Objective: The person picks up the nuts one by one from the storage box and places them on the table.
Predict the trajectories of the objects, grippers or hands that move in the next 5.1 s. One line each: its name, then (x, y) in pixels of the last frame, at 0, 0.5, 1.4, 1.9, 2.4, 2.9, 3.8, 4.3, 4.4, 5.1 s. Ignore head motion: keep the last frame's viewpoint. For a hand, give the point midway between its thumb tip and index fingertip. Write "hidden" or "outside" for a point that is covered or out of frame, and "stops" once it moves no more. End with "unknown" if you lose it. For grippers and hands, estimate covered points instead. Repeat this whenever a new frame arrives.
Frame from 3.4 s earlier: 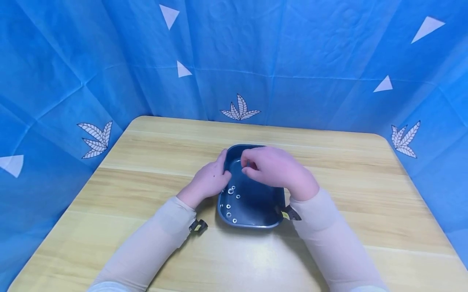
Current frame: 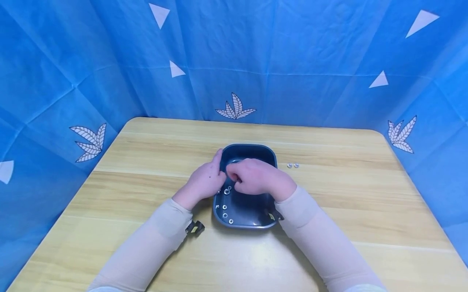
small silver hex nut: (235, 182) (240, 177) (260, 161) (277, 154) (293, 149) (299, 150) (301, 158) (302, 164) stops
right hand: (235, 182) (240, 177) (259, 162) (278, 153) (295, 149) (300, 149) (301, 160) (302, 165) stops

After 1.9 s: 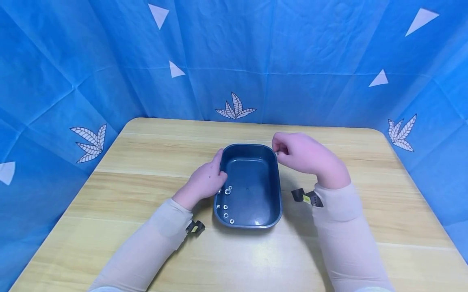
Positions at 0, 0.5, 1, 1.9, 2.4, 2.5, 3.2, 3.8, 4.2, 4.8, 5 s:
small silver hex nut: (276, 153) (293, 148) (299, 150) (301, 157) (302, 164) stops
right hand: (278, 153) (294, 148) (299, 149) (300, 160) (302, 164) (302, 165) (302, 165) (300, 163) (298, 158) (289, 152) (282, 153)

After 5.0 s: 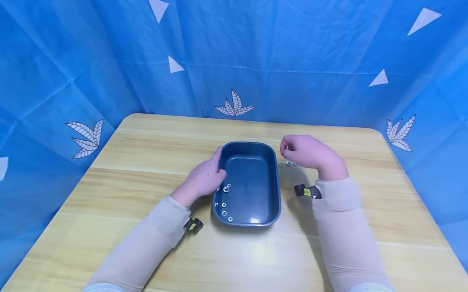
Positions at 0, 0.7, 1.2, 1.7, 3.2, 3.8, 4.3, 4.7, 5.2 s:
large silver hex nut: (226, 189) (226, 189) (226, 189) (226, 189) (226, 190) (228, 185) (231, 178) (234, 172) (245, 163)
right hand: (282, 152) (259, 157) (236, 167) (228, 180) (224, 192) (228, 187) (230, 179) (233, 173) (243, 165)

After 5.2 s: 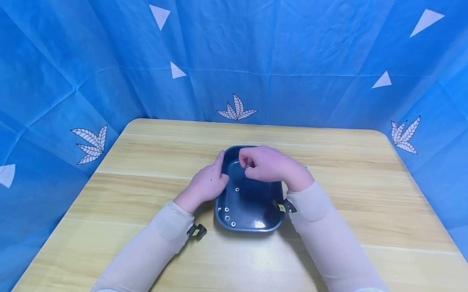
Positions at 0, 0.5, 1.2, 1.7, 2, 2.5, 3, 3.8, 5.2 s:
large silver hex nut: (247, 167) (263, 161) (293, 151) (313, 150) (316, 151) (319, 153) (316, 156) (314, 163) (312, 166)
right hand: (245, 169) (261, 162) (292, 151) (311, 151) (315, 152) (317, 155) (314, 158) (312, 164) (309, 168)

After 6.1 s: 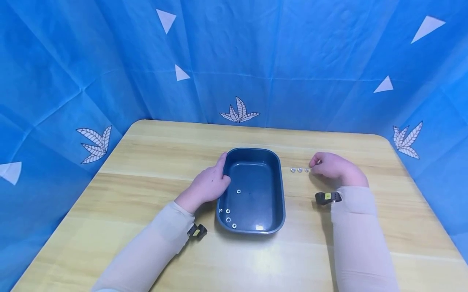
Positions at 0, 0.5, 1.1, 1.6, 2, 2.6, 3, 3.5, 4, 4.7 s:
right hand: (309, 170) (307, 163) (304, 158) (299, 155) (292, 154) (280, 152) (267, 156) (246, 164) (236, 176) (235, 186)

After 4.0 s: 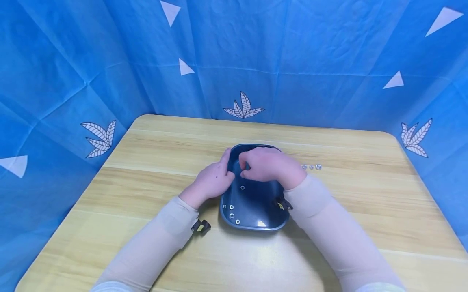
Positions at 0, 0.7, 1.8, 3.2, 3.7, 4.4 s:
small silver hex nut: (242, 187) (242, 187) (242, 188) (240, 176) (246, 165) (277, 147)
right hand: (240, 173) (239, 183) (241, 187) (240, 176) (246, 165) (278, 147)

